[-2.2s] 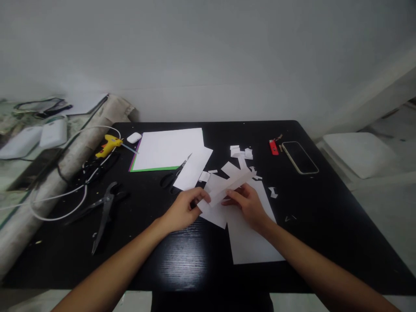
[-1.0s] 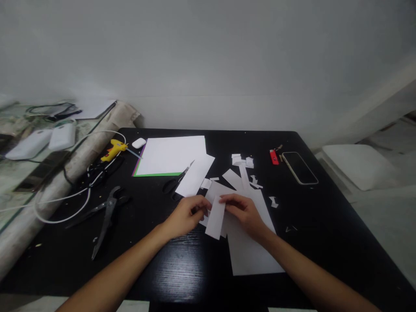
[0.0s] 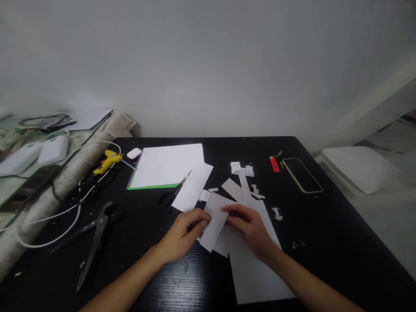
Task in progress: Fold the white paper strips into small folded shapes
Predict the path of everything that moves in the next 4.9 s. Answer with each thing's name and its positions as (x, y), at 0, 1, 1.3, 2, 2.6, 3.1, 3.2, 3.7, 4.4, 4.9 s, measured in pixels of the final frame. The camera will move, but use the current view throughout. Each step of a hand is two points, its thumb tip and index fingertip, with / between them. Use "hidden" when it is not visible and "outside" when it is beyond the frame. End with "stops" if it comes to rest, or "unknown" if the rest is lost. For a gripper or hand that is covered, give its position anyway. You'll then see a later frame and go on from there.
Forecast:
creased white paper strip: (214, 229) (223, 211) (221, 212) (220, 217) (211, 240) (215, 215) (217, 210) (215, 210) (218, 218) (217, 213)
left hand: (208, 221)/(212, 225) (200, 238)/(211, 228) (211, 233)/(210, 228) (208, 221)/(205, 215) (207, 212)/(200, 201) (201, 209)/(200, 200) (204, 217)/(206, 209) (210, 217)/(207, 228) (216, 233)/(220, 234) (212, 222)/(207, 220)
right hand: (227, 216)/(223, 209) (223, 213)/(223, 213) (221, 215)/(221, 214) (223, 216)/(225, 213) (218, 241)/(209, 240) (216, 232)/(214, 222) (218, 226)/(215, 221) (218, 227)/(210, 222) (220, 218)/(219, 205) (223, 217)/(223, 215)

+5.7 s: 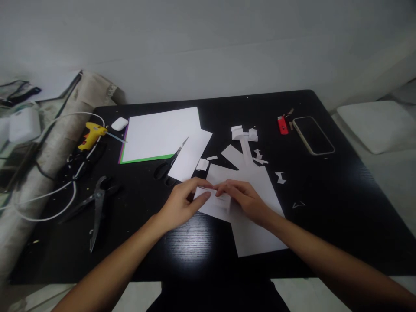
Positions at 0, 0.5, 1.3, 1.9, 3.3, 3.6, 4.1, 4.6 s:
left hand: (208, 194)/(211, 188) (211, 195)/(208, 181) (208, 196)/(208, 191) (207, 197)/(208, 195) (209, 197)/(212, 186) (209, 196)/(213, 186) (211, 205)/(213, 193) (204, 197)/(208, 186)
right hand: (223, 185)/(216, 196) (213, 199)/(215, 195) (214, 195)/(214, 194) (217, 195)/(213, 189) (222, 184)/(220, 179) (223, 183)/(220, 179) (218, 191)/(217, 183) (219, 186)/(217, 181)

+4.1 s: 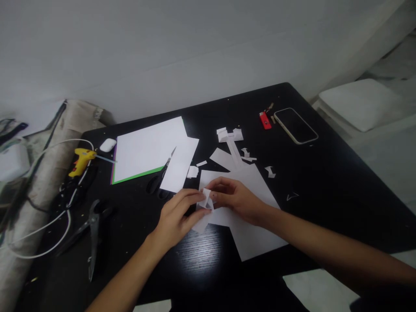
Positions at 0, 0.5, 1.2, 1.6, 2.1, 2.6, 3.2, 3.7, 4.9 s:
creased white paper strip: (205, 206) (203, 201) (199, 209) (196, 211) (200, 213) (212, 214) (212, 212) (208, 208) (209, 216)
left hand: (206, 211)/(205, 199) (198, 205)/(200, 193) (199, 201)/(197, 200) (200, 202)/(198, 204) (203, 205)/(199, 207) (204, 204)/(202, 202) (205, 202)/(201, 201) (204, 200)/(205, 202) (208, 209)/(205, 211)
right hand: (209, 197)/(208, 189) (210, 192)/(208, 187) (207, 199)/(207, 199) (207, 201)/(206, 202) (207, 200)/(206, 204) (207, 207)/(206, 208) (207, 205)/(211, 201) stops

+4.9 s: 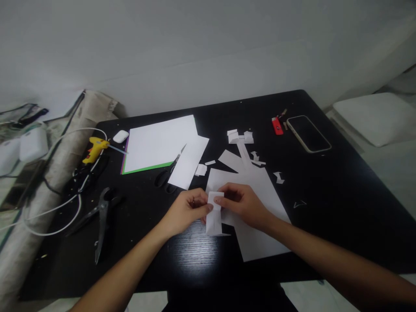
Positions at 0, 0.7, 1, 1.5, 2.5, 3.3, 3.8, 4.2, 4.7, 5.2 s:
creased white paper strip: (214, 214) (214, 224) (213, 224) (211, 220) (207, 226) (214, 213) (214, 209) (214, 211) (214, 217) (209, 220)
left hand: (214, 207)/(210, 209) (214, 215)/(208, 216) (213, 213)/(208, 215) (212, 213)/(206, 213) (208, 198)/(204, 206) (210, 199)/(209, 200) (211, 201)/(211, 193) (212, 197)/(208, 201) stops
right hand: (214, 201)/(216, 199) (212, 201)/(215, 204) (211, 203)/(215, 203) (214, 202)/(215, 202) (210, 206)/(213, 208) (214, 202)/(215, 199) (214, 202)/(213, 191) (214, 195)/(216, 195) (213, 198)/(215, 199) (215, 204)/(216, 202)

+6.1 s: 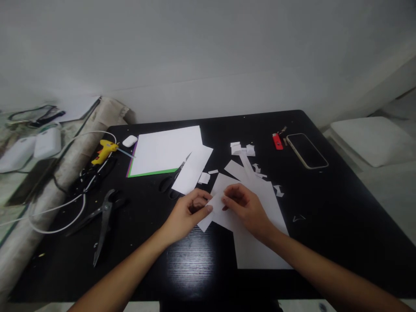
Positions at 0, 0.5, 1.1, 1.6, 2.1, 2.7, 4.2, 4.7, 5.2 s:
creased white paper strip: (211, 211) (210, 211) (215, 206) (216, 212) (221, 202) (225, 194) (228, 202) (227, 195) (225, 197)
left hand: (214, 207)/(212, 202) (212, 206)/(210, 195) (212, 207)/(214, 205) (213, 209)/(214, 209) (206, 210)/(216, 213) (212, 216)/(214, 213) (210, 199)/(210, 200) (213, 204)/(209, 201) (213, 209)/(206, 196)
right hand: (221, 197)/(224, 195) (220, 204)/(215, 195) (224, 201)/(225, 177) (227, 197)/(223, 190) (231, 185)/(231, 188) (237, 181)/(235, 179) (221, 202)/(225, 196) (222, 200)/(228, 188) (225, 197)/(232, 191)

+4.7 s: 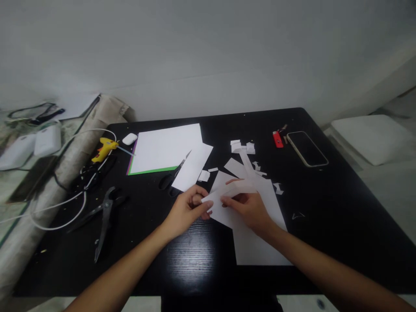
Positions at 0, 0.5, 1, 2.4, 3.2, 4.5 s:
creased white paper strip: (227, 192) (225, 195) (209, 203) (228, 221) (228, 221) (220, 234)
left hand: (212, 202)/(208, 199) (212, 207)/(205, 194) (199, 187)/(191, 179) (203, 195)/(202, 185) (202, 194)/(201, 189) (196, 193)/(199, 184)
right hand: (222, 197)/(227, 186) (224, 194)/(231, 189) (234, 232)/(210, 205) (215, 207)/(211, 196) (217, 206)/(212, 194) (216, 202)/(220, 202)

